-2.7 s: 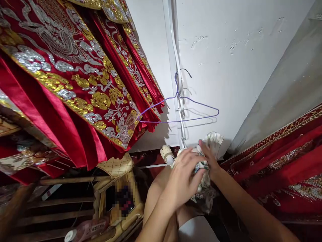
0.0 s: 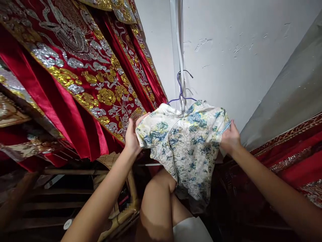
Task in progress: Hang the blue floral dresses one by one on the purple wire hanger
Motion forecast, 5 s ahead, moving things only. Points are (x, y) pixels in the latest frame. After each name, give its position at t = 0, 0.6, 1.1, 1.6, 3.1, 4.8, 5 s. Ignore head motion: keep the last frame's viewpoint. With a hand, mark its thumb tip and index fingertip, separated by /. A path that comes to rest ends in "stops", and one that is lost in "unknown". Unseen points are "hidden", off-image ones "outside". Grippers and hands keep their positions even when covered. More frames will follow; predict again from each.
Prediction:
blue floral dress: (185, 143) (159, 192) (181, 143) (177, 142) (191, 139) (198, 170) (195, 182)
purple wire hanger: (182, 102) (128, 162) (196, 111) (182, 109) (190, 98) stops
left hand: (135, 114)/(151, 115) (130, 120)/(149, 135) unknown
right hand: (224, 118)/(210, 116) (186, 169)/(174, 150) (214, 133)/(219, 117) (207, 140)/(212, 121) (195, 115)/(195, 122) unknown

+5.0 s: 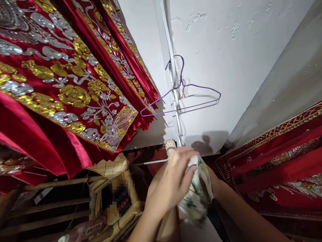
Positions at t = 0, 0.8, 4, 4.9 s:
blue floral dress: (197, 190) (179, 159) (177, 142) (196, 138)
left hand: (196, 169)/(200, 156) (149, 165)/(150, 165) unknown
right hand: (196, 152)/(180, 174) (200, 129)/(203, 131) (180, 173)/(184, 185) (185, 174)/(185, 187)

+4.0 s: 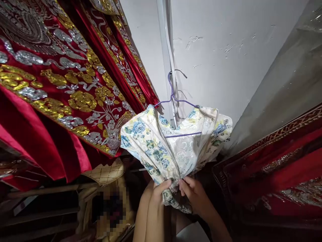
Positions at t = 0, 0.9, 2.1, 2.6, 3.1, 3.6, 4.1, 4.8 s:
blue floral dress: (175, 148) (193, 145) (180, 135) (183, 158) (191, 192) (190, 171) (179, 162) (188, 150)
purple wire hanger: (175, 116) (175, 116) (175, 116) (175, 116) (175, 116) (175, 116) (175, 116) (183, 111)
right hand: (178, 180)/(182, 192) (183, 181)/(183, 194) (182, 135)/(183, 145) (192, 178)/(197, 193) (186, 173)/(186, 177) (198, 132)/(188, 117) (207, 132)/(196, 130) (213, 127)/(213, 108)

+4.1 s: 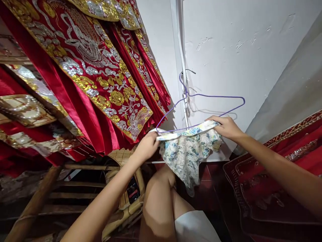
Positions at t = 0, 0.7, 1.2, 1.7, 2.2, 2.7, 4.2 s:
blue floral dress: (187, 151) (195, 141) (204, 134) (197, 142) (187, 140) (180, 137) (184, 141)
purple wire hanger: (194, 110) (191, 106) (185, 98) (183, 100) (191, 101) (199, 102) (189, 97)
left hand: (158, 139)/(159, 142) (165, 113)/(172, 105) (163, 107)/(160, 114) (155, 111)/(155, 117) unknown
right hand: (215, 126)/(205, 124) (220, 120)/(221, 103) (229, 88)/(218, 104) (238, 99)/(218, 99) (189, 166)/(175, 136) (216, 125)/(221, 104) (204, 163)/(202, 165)

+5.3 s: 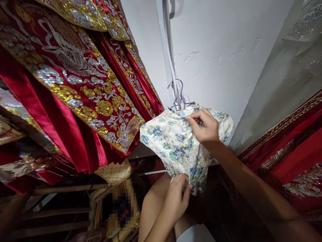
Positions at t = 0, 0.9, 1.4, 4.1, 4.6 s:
blue floral dress: (184, 145) (189, 140) (187, 143) (195, 182) (179, 164)
left hand: (190, 185)/(192, 188) (177, 119)/(177, 126) (180, 121)/(181, 127) (182, 182)/(174, 185) (154, 158)/(154, 161)
right hand: (190, 117)/(189, 123) (181, 127)/(180, 131) (182, 130)/(186, 135) (201, 158)/(198, 160) (198, 132)/(197, 134)

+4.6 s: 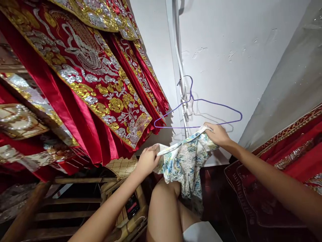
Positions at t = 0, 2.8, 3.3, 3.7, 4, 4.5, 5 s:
blue floral dress: (185, 161) (157, 160) (190, 153) (184, 154) (180, 152) (191, 143) (192, 141)
purple wire hanger: (195, 113) hidden hidden (183, 115) stops
right hand: (205, 131)/(204, 133) (220, 204)/(195, 187) (206, 178)/(197, 178) (201, 172)/(202, 186) (195, 169)/(201, 185) (193, 175)/(195, 191) (197, 111)/(196, 120)

